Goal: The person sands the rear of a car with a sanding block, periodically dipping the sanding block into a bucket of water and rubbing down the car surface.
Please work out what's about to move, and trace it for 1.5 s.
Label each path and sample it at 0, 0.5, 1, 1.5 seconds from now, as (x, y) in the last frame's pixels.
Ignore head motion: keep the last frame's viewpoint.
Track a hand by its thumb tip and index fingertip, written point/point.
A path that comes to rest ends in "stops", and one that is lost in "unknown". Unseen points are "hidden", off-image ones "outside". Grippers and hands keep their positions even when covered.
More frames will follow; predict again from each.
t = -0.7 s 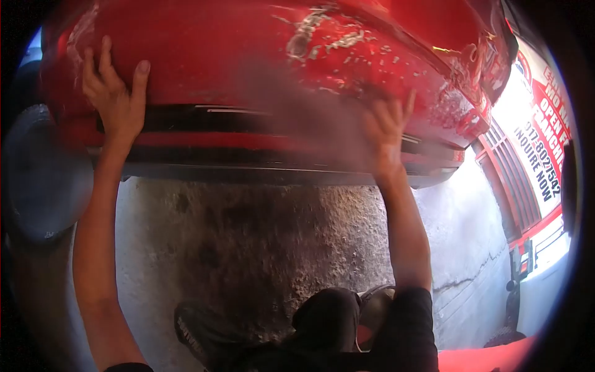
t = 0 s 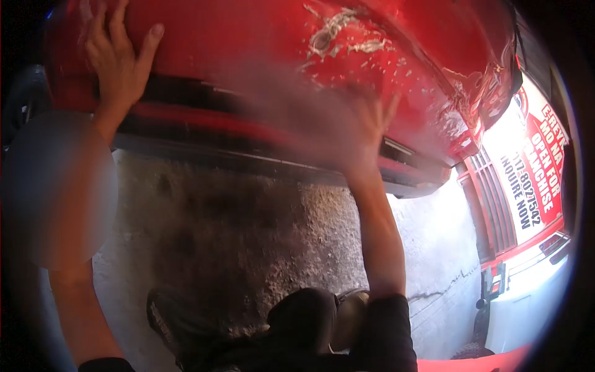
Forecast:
dark sanding block: (361, 99) (370, 93) (401, 116) (370, 116)
right hand: (331, 112)/(332, 93) (338, 110)/(334, 95) (380, 130)/(383, 108) (344, 128)/(352, 99)

